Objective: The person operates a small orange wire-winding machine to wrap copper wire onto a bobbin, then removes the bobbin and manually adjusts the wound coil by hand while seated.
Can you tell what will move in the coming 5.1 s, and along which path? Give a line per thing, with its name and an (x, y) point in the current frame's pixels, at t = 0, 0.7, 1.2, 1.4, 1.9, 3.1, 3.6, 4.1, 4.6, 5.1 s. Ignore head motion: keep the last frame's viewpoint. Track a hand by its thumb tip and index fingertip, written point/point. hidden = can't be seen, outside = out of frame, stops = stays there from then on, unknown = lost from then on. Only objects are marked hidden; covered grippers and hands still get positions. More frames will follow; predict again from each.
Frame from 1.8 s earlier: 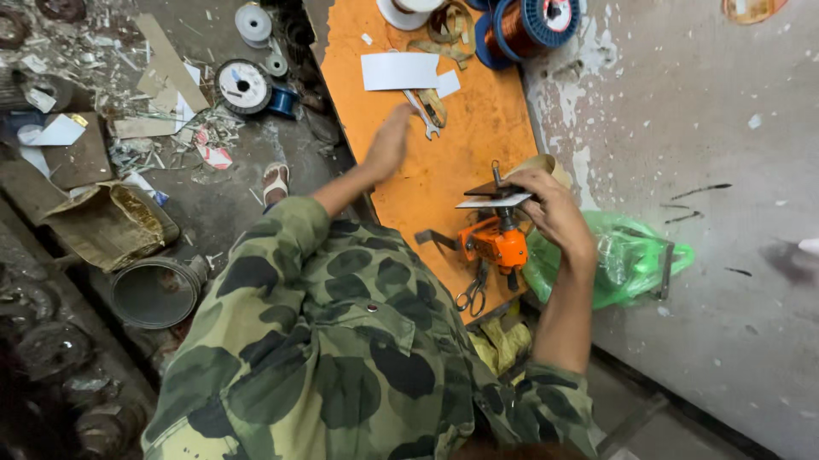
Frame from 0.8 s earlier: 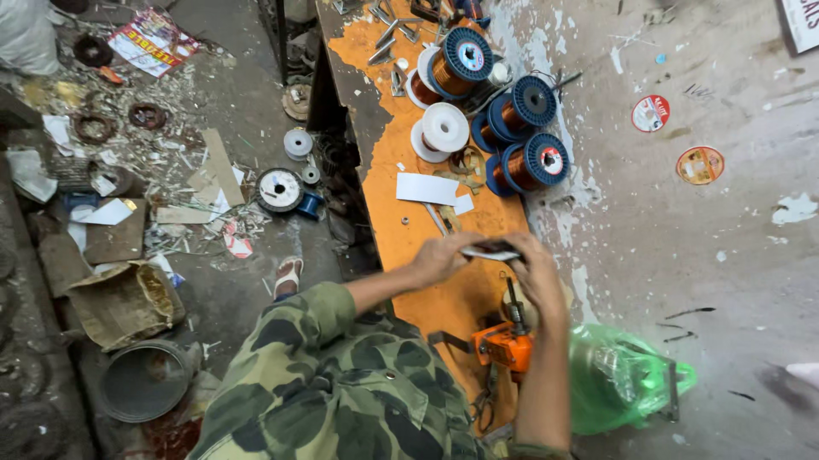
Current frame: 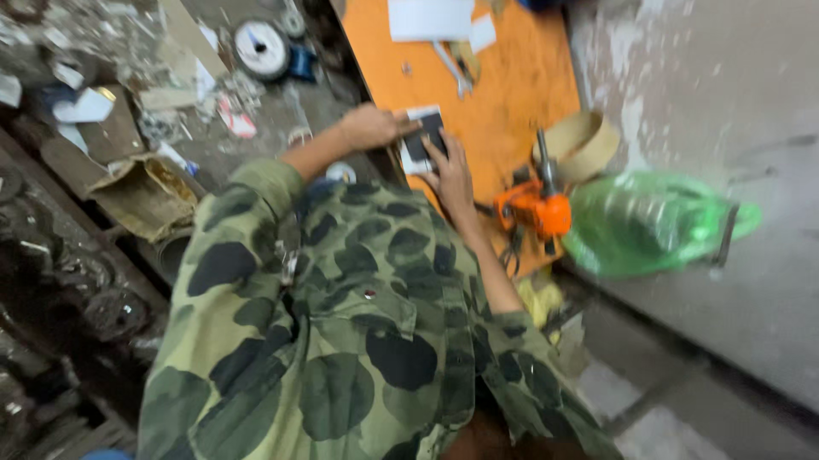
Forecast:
black square plate with a hole: (425, 135) (421, 138) (417, 100) (427, 88) stops
small copper wire coil: hidden hidden (422, 141) (422, 141) (423, 140) (425, 175) (420, 200) (415, 230) (360, 167) (195, 67)
left hand: (406, 132)/(433, 122) (420, 108)/(411, 106) (410, 85)/(406, 80) (415, 75)/(408, 63) (429, 140)/(428, 133) (442, 167)/(439, 171) (433, 194)/(434, 183) (422, 216)/(421, 210) (365, 162)/(370, 153) (221, 69)/(226, 54)
right hand: (408, 169)/(417, 124) (425, 147)/(429, 142) (426, 145)/(430, 145) (425, 142)/(429, 144) (423, 137)/(427, 141) (465, 173)/(468, 167) (452, 188)/(459, 188) (433, 208)/(440, 204) (386, 150)/(393, 150) (241, 57)/(241, 46)

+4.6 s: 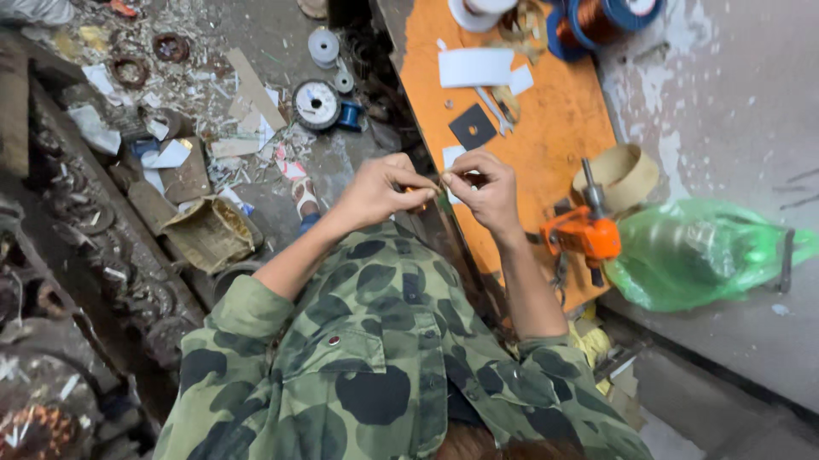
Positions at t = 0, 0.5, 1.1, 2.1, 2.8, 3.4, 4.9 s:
small copper wire coil: (422, 194) (295, 114) (196, 31) outside outside outside outside
left hand: (425, 191)/(430, 183) (314, 115)/(319, 104) (193, 13)/(207, 16) outside outside outside outside
right hand: (444, 181)/(450, 180) (329, 106)/(331, 97) (227, 24)/(214, 8) outside outside outside outside

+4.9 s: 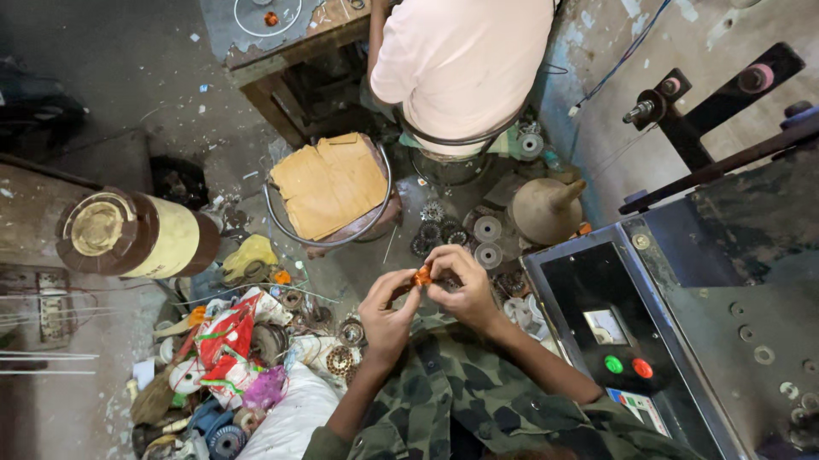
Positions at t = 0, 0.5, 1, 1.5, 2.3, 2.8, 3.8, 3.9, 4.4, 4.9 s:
small copper wire coil: (422, 275) (447, 291) (456, 295) (457, 296) (445, 302) (408, 297) (255, 280) (246, 275) (186, 213) (205, 151)
left hand: (416, 286)/(411, 270) (437, 302)/(432, 285) (446, 305)/(441, 289) (446, 308)/(441, 292) (439, 313)/(432, 297) (401, 309)/(391, 294) (262, 290)/(245, 278) (253, 286)/(237, 274) (194, 230)/(178, 215) (208, 167)/(201, 151)
right hand: (430, 286)/(437, 272) (453, 299)/(461, 286) (462, 303)/(471, 292) (462, 303)/(470, 287) (453, 310)/(459, 298) (416, 301)/(419, 285) (259, 281)/(256, 265) (250, 275)/(245, 259) (192, 210)/(189, 191) (211, 152)/(210, 133)

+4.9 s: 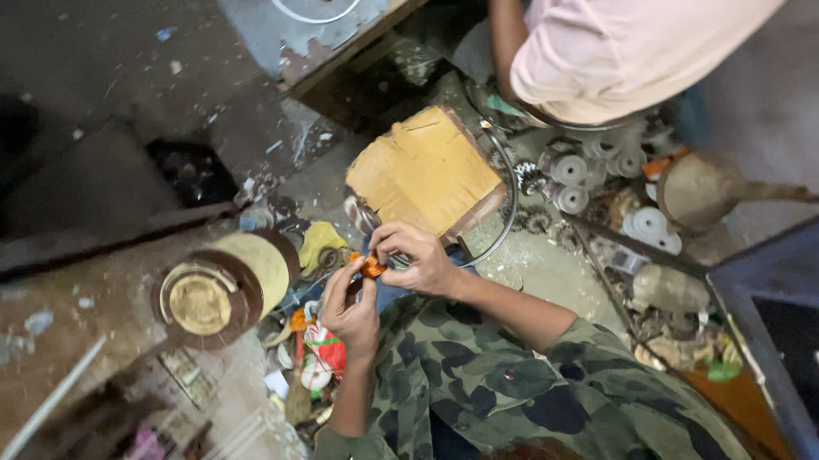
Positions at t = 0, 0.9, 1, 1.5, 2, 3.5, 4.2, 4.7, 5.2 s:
small copper wire coil: (370, 266) (337, 205) (342, 211) (354, 229) (362, 231) (246, 120) (247, 70) (246, 25) (312, 118)
left hand: (368, 274)/(357, 261) (326, 207)/(320, 187) (330, 212)/(325, 192) (342, 228)/(341, 212) (349, 231)/(350, 216) (231, 116)/(233, 94) (234, 71)/(235, 47) (252, 43)/(242, 23) (335, 139)/(328, 131)
right hand: (383, 271)/(383, 255) (347, 216)/(353, 205) (350, 222)/(363, 210) (362, 237)/(375, 229) (363, 235)/(377, 232) (250, 135)/(265, 126) (253, 84)/(263, 72) (246, 26)/(249, 1) (288, 96)/(285, 79)

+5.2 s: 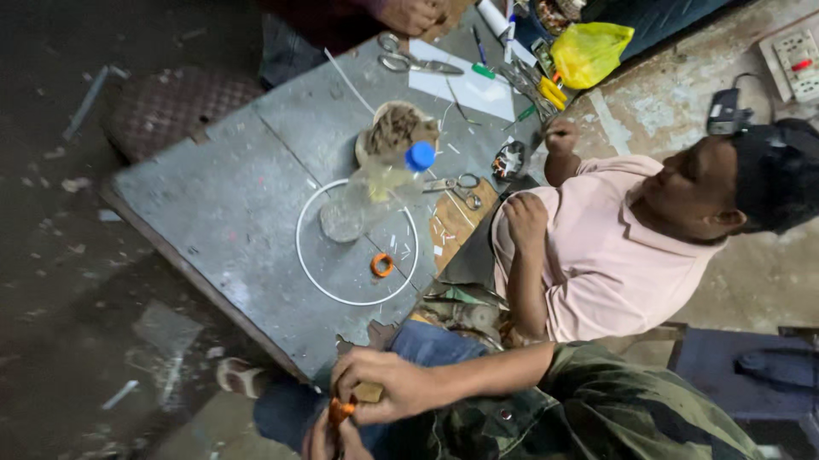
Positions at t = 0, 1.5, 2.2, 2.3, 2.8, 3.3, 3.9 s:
small copper wire coil: (340, 410) (515, 424) (516, 419) (515, 419) (517, 421) (513, 421) (482, 410)
left hand: (337, 409)/(326, 402) (505, 426)/(511, 429) (509, 423)/(515, 427) (508, 423)/(515, 426) (510, 423)/(516, 428) (503, 424)/(510, 429) (473, 412)/(476, 414)
right hand: (353, 416)/(348, 394) (510, 422)/(527, 414) (508, 414)/(527, 410) (506, 414)/(526, 411) (509, 418)/(530, 412) (507, 423)/(522, 409) (481, 407)/(493, 397)

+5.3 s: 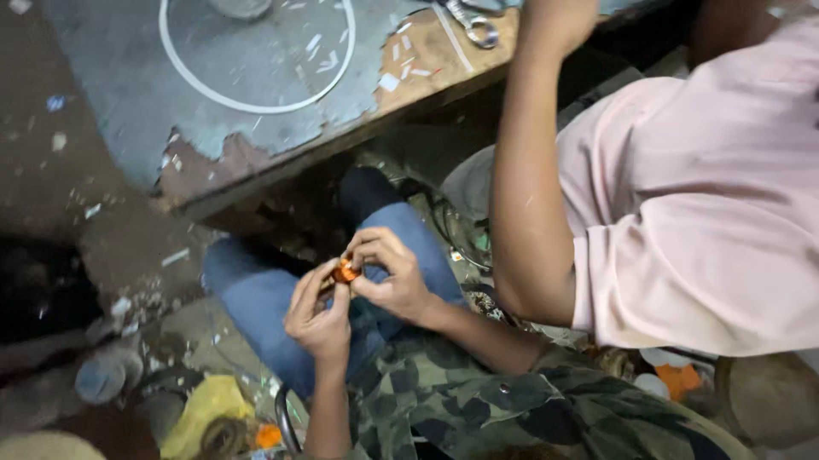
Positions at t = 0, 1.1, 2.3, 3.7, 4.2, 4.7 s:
small copper wire coil: (346, 271) (364, 265) (345, 258) (383, 280) (367, 270) (362, 265)
left hand: (340, 280)/(328, 263) (361, 270)/(349, 256) (342, 265)/(334, 251) (375, 288)/(365, 271) (363, 276)/(354, 261) (358, 272)/(352, 257)
right hand: (354, 275)/(356, 260) (372, 270)/(376, 255) (355, 265)/(357, 244) (391, 285)/(395, 271) (378, 274)/(380, 259) (372, 270)/(377, 252)

